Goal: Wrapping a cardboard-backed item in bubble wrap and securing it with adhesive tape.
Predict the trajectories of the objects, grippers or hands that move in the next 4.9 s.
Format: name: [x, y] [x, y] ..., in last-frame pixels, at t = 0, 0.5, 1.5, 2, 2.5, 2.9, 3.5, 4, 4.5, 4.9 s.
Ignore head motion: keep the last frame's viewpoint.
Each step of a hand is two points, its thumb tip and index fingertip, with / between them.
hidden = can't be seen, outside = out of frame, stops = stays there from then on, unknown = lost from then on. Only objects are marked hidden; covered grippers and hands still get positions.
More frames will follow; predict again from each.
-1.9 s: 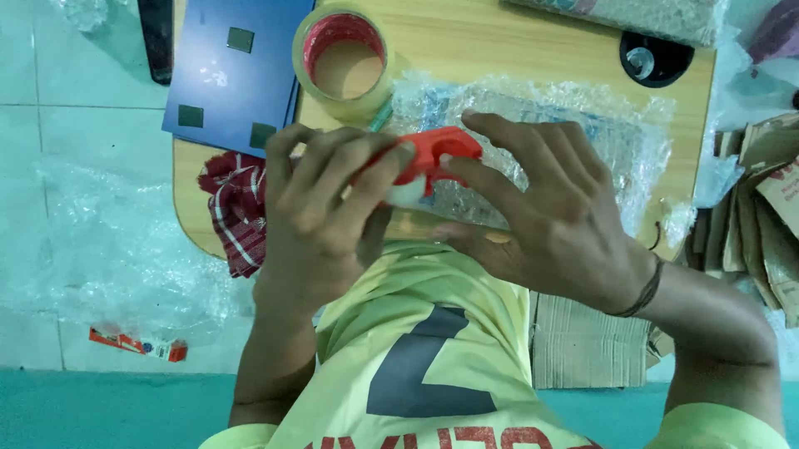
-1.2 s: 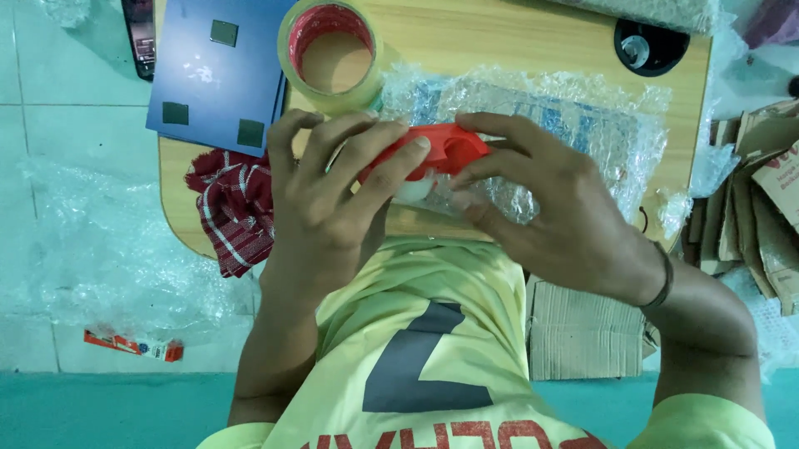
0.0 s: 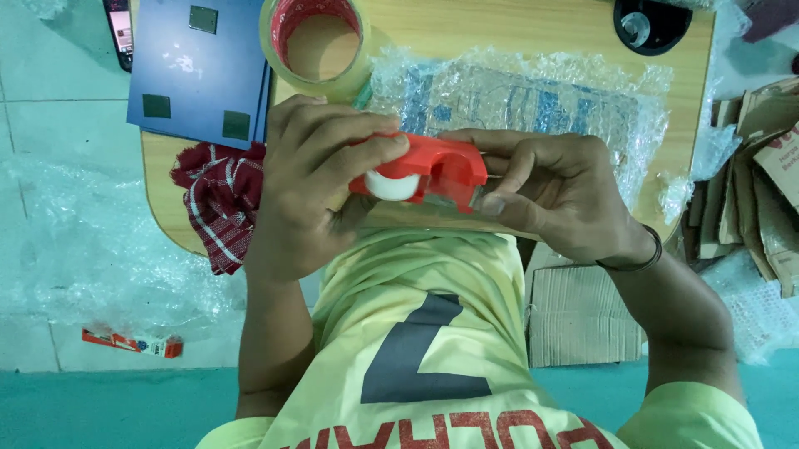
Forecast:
red tape dispenser: [419, 171] [425, 175] [431, 185] [390, 160] [187, 82] stops
bubble-wrapped cardboard package: [514, 127] [514, 127] [514, 127] [514, 127] [514, 127] [514, 127] [514, 127] [514, 127] [520, 150] [522, 151]
left hand: [396, 188]/[404, 147] [412, 197]/[410, 150] [414, 204]/[416, 160] [387, 174]/[369, 135] [221, 103]/[158, 72] [270, 108]/[115, 48] [496, 205]/[525, 205] [426, 87]/[417, 95] [512, 11]/[501, 16] [493, 74]/[523, 45]
right hand: [491, 214]/[507, 207] [494, 209]/[506, 197] [498, 212]/[514, 207] [522, 207]/[522, 202] [535, 186]/[537, 160] [551, 163]/[636, 57] [534, 228]/[524, 109] [567, 142]/[601, 60] [498, 118]/[517, 66] [503, 117]/[520, 80]

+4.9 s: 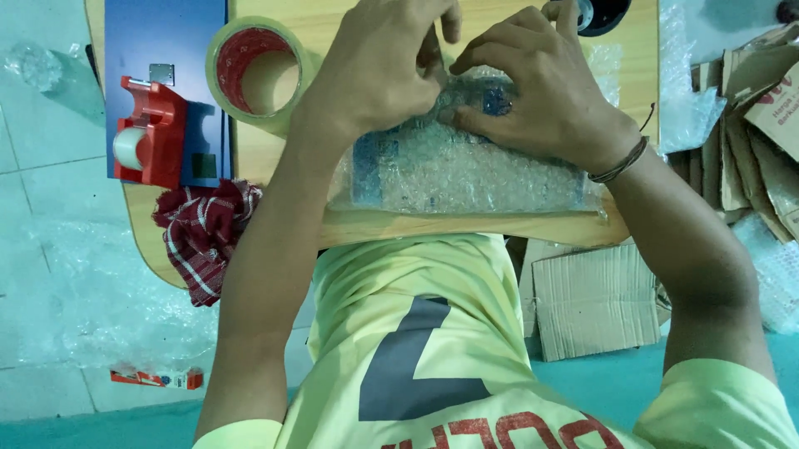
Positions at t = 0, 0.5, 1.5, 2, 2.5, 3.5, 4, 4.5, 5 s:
red tape dispenser: [149, 135] [149, 135] [149, 135] [149, 135] [149, 135] [118, 134] [388, 157] [400, 155] [403, 172]
bubble-wrapped cardboard package: [472, 143] [472, 147] [469, 150] [468, 150] [469, 148] [463, 146] [454, 141] stops
left hand: [431, 73]/[450, 40] [418, 90]/[450, 76] [409, 137]/[444, 96] [417, 140]/[443, 88] [320, 127]/[323, 80] [149, 154]/[42, 124] [378, 193]/[364, 143] [388, 190]/[400, 151] [382, 201]/[380, 167]
right hand: [457, 111]/[466, 71] [466, 110]/[458, 86] [454, 112]/[444, 78] [455, 121]/[452, 72] [482, 66]/[473, 32] [532, 61]/[542, 49] [422, 210]/[427, 139] [444, 183]/[451, 171] [474, 204]/[485, 194]

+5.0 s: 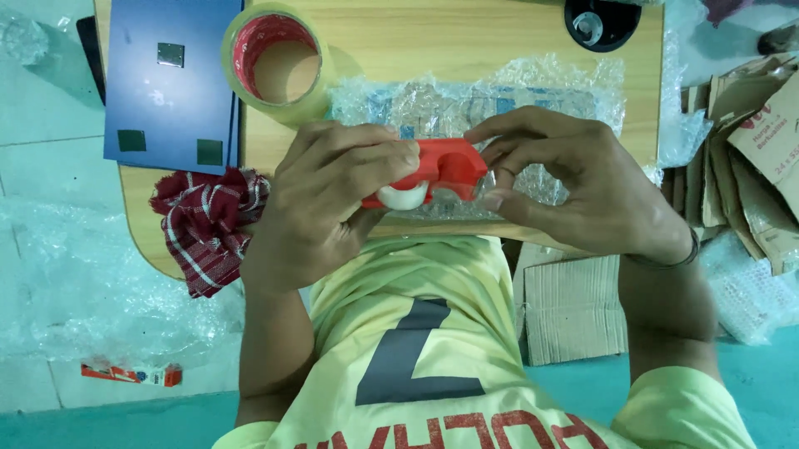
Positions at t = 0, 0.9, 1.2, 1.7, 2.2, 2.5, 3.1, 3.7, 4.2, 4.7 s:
red tape dispenser: [424, 172] [430, 181] [432, 182] [425, 181] [427, 189] [426, 189] [323, 142] [145, 106] [160, 101] [160, 101]
left hand: [401, 199]/[410, 164] [409, 216]/[413, 167] [404, 216]/[412, 163] [398, 214]/[410, 159] [398, 212]/[410, 162] [391, 214]/[409, 161] [319, 171]/[281, 115] [170, 136]/[82, 72] [530, 176]/[580, 158] [520, 181]/[568, 176]
right hand: [492, 207]/[503, 197] [508, 212]/[505, 199] [503, 210]/[503, 202] [506, 213]/[518, 206] [494, 212]/[506, 203] [492, 209]/[503, 200] [560, 201]/[546, 180] [592, 151]/[660, 70] [585, 188]/[591, 102] [583, 195]/[559, 114]

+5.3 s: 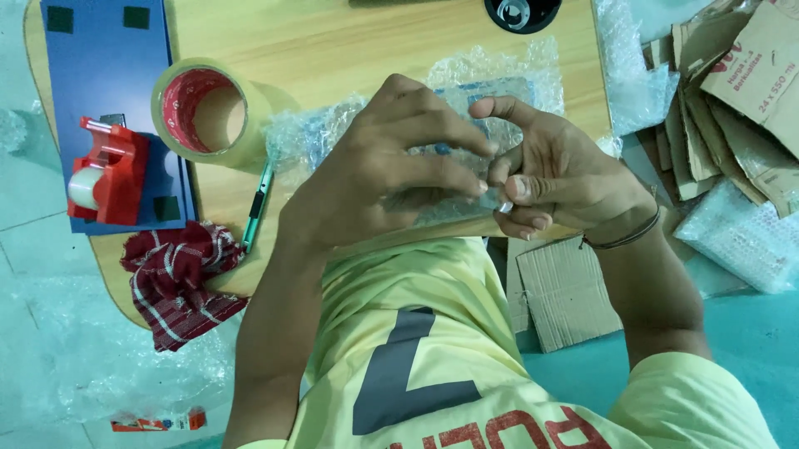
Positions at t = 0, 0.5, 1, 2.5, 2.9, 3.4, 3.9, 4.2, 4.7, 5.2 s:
bubble-wrapped cardboard package: [424, 162] [424, 162] [438, 155] [443, 160] [429, 163] [421, 164] [396, 169] [402, 168] [358, 198] [360, 230]
left hand: [460, 201]/[475, 192] [394, 42]/[395, 40] unknown
right hand: [515, 187]/[473, 105] [507, 68]/[515, 17] [502, 59]/[502, 49] [512, 75]/[505, 59] [503, 77]/[509, 50] [502, 58]/[525, 43] [434, 154]/[415, 66] [401, 164]/[412, 89] [467, 221]/[476, 109] [451, 208]/[444, 155]

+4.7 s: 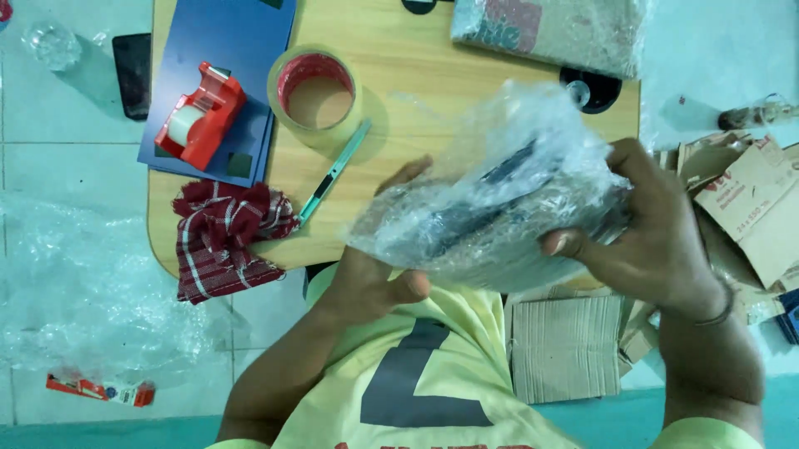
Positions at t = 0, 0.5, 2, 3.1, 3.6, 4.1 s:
red tape dispenser: [201, 116] [201, 116] [201, 116] [201, 116] [201, 97] [410, 180]
bubble-wrapped cardboard package: [493, 200] [491, 225] [489, 233] [474, 220] [459, 219] [459, 219]
left hand: [427, 288]/[417, 181] [436, 204]/[447, 202] [455, 215]/[486, 192] [293, 114]/[215, 45] [238, 122]/[191, 73] [408, 211]/[418, 155]
right hand: [547, 250]/[577, 164] [542, 234]/[542, 191] [540, 233]/[517, 225] [515, 185]/[519, 154] [515, 160]/[543, 79] [428, 221]/[442, 156]

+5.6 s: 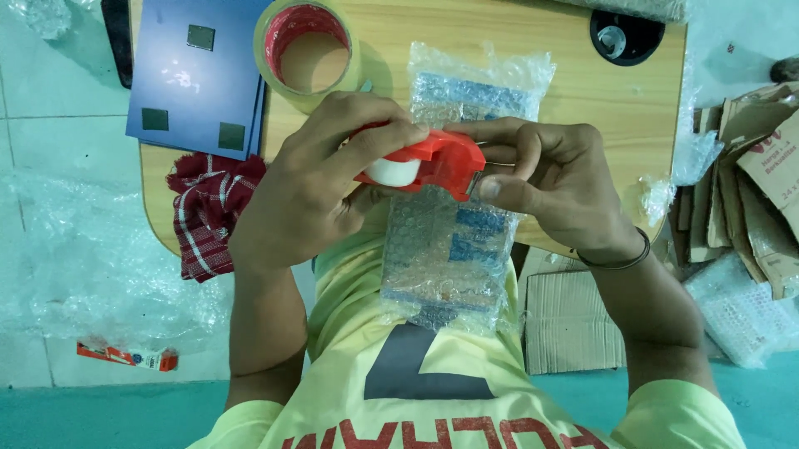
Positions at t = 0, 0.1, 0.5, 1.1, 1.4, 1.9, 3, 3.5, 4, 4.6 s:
red tape dispenser: [421, 162] [421, 162] [433, 173] [440, 174] [441, 174] [438, 181] [182, 95] stops
left hand: [383, 185]/[421, 133] [382, 184]/[422, 134] [409, 202]/[434, 142] [421, 204]/[444, 146] [422, 205]/[444, 147] [417, 210]/[440, 153] [237, 120]/[135, 59] [452, 220]/[518, 221] [424, 226]/[406, 226] [381, 144]/[373, 131]
right hand: [488, 197]/[522, 195] [486, 199]/[523, 196] [494, 207]/[526, 196] [501, 201]/[527, 187] [506, 200]/[526, 187] [503, 201]/[524, 191] [524, 227]/[537, 60] [514, 250]/[459, 100] [539, 183]/[491, 86] [494, 101]/[522, 80]

